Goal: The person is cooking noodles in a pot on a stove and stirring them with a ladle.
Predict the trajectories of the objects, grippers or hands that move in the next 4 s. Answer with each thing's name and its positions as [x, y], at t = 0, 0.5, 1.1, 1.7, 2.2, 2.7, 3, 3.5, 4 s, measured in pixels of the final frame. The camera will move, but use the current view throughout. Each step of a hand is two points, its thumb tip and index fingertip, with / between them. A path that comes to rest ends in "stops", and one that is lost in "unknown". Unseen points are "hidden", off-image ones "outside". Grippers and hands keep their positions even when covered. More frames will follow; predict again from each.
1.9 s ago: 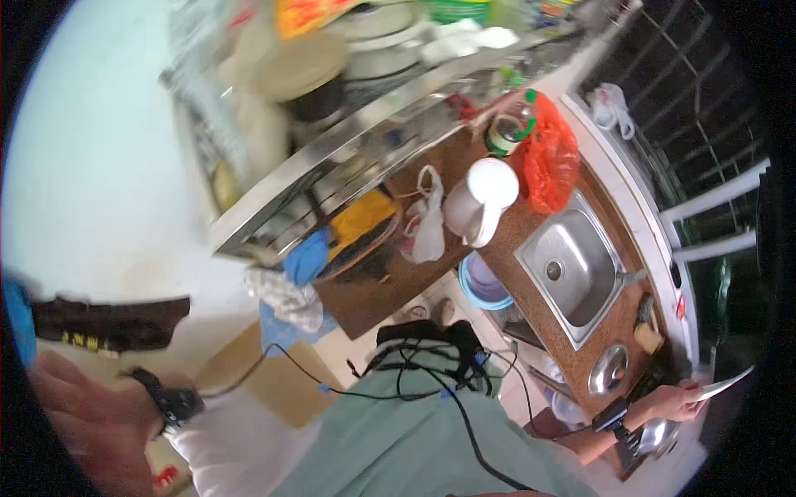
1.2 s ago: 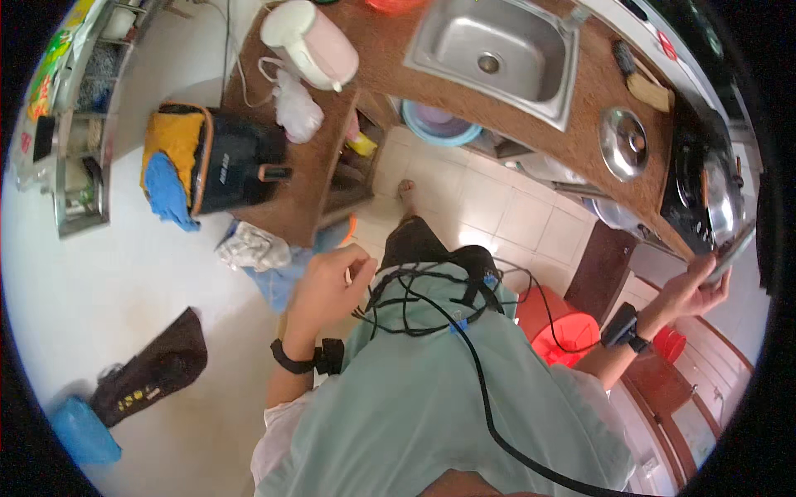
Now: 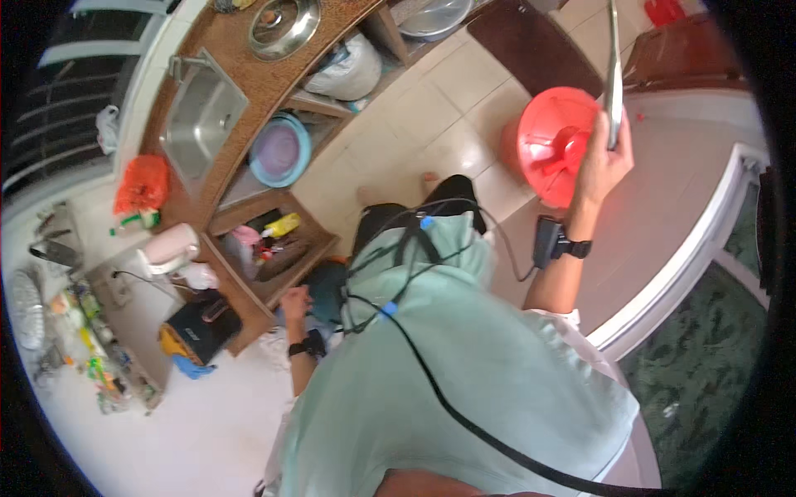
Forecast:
steel ladle: [614, 62] [540, 92] [483, 89] [484, 90] [497, 73] [555, 52] [554, 51] [569, 66] [569, 75]
sauce bottle with yellow cap and label: hidden outside outside outside outside outside outside [500, 15] [487, 32]
left hand: [303, 288]/[303, 293] [296, 269]/[291, 267] [374, 167]/[372, 174] [388, 138]/[387, 146] [436, 66]/[431, 73] outside outside [496, 14]/[494, 3] [483, 34]/[482, 23]
right hand: [602, 112]/[613, 101] [532, 129]/[532, 129] [489, 126]/[489, 120] [490, 121]/[495, 116] [495, 96]/[496, 97] [527, 62]/[530, 64] [531, 64]/[534, 68] [538, 80]/[545, 86] [539, 89]/[545, 94]

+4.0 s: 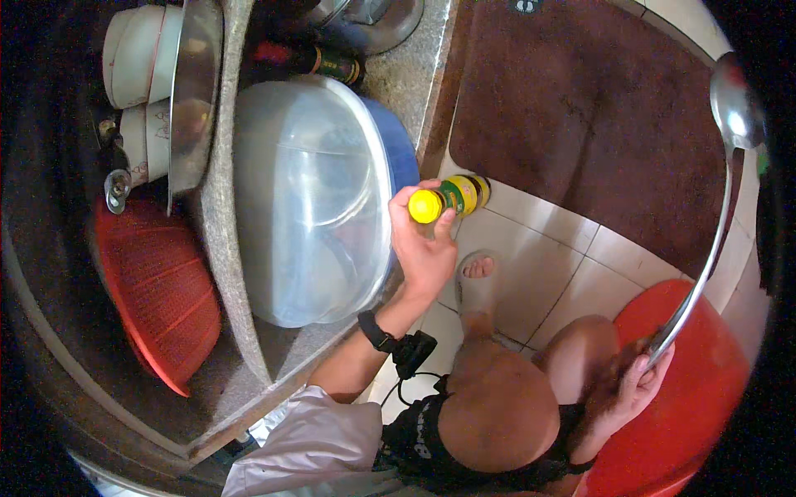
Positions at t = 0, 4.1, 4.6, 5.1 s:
steel ladle: [724, 217] hidden hidden [695, 271]
left hand: [447, 209]/[421, 186] [438, 267]/[443, 221] [448, 249]/[448, 208] [448, 230]/[432, 194]

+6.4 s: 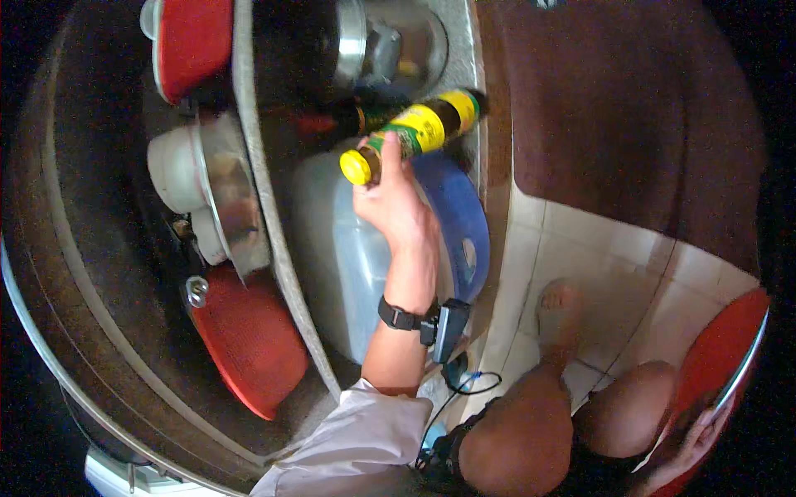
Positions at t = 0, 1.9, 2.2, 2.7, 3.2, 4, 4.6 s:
sauce bottle with yellow cap and label: [417, 130] hidden hidden hidden [358, 200] stops
left hand: [388, 137]/[375, 136] [502, 367]/[503, 373] [460, 431]/[461, 438] outside outside outside outside

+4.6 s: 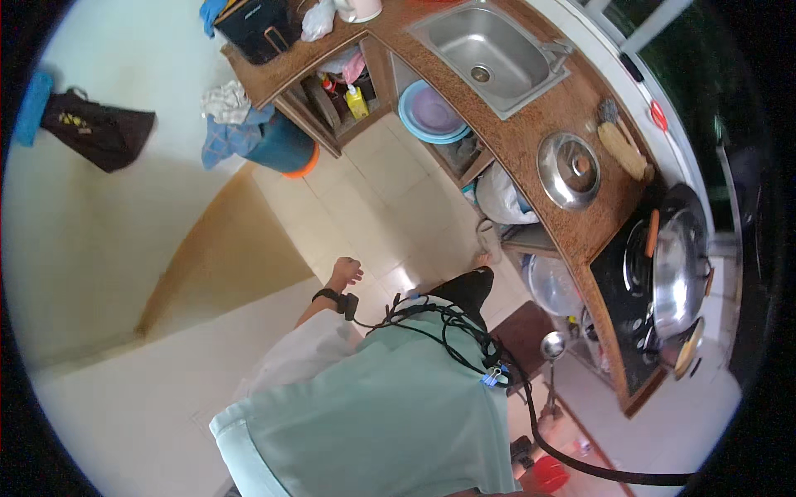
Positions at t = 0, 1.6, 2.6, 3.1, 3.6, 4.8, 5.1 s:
steel ladle: [552, 373] [462, 363] [438, 408] [585, 435] [668, 403] [676, 380] [675, 381]
left hand: [356, 263]/[359, 267] [252, 198]/[256, 194] [384, 148]/[381, 152] [399, 154]/[393, 152] [462, 227]/[459, 228] [623, 420]/[611, 424] [624, 427]/[625, 414]
right hand: [546, 405]/[546, 407] [453, 375]/[444, 383] [399, 404]/[407, 409] [549, 441]/[554, 442] [644, 413]/[654, 414] [661, 396]/[669, 393] [660, 399]/[667, 396]

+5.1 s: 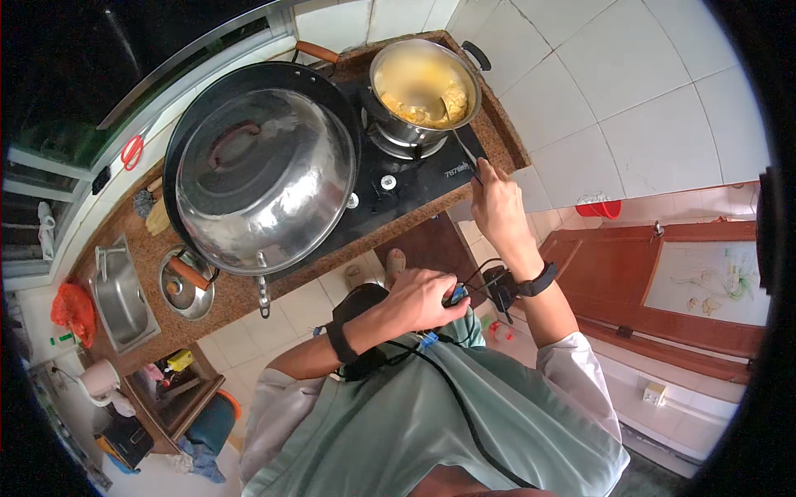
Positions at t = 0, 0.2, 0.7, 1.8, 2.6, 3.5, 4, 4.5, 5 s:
steel ladle: [460, 142] [462, 140] [463, 97] [457, 75] [484, 120] [461, 84] [475, 66] [463, 85] [471, 81]
left hand: [467, 300]/[444, 295] [456, 271]/[444, 272] [272, 275]/[275, 270] [229, 131]/[225, 128] [226, 132]/[218, 128] stops
right hand: [479, 182]/[483, 161] [486, 185]/[489, 164] [481, 122]/[482, 112] [497, 101]/[486, 83] [522, 148]/[513, 136] [479, 84]/[479, 76] [507, 83]/[498, 72] [478, 92]/[478, 89] [502, 90]/[496, 78]

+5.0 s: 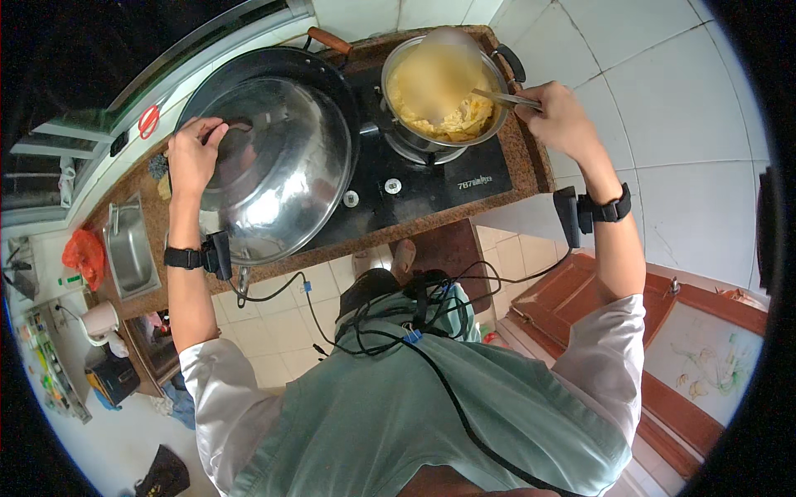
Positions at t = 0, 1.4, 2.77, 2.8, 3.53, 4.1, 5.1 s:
steel ladle: [495, 96] [499, 115] [503, 122] [504, 126] [514, 105] [521, 88] [504, 102]
right hand: [528, 112]/[526, 96] [513, 129]/[502, 109] [544, 166]/[522, 130] [543, 169]/[526, 141] [510, 115]/[507, 113] [555, 126]/[531, 85] [534, 142]/[527, 133]

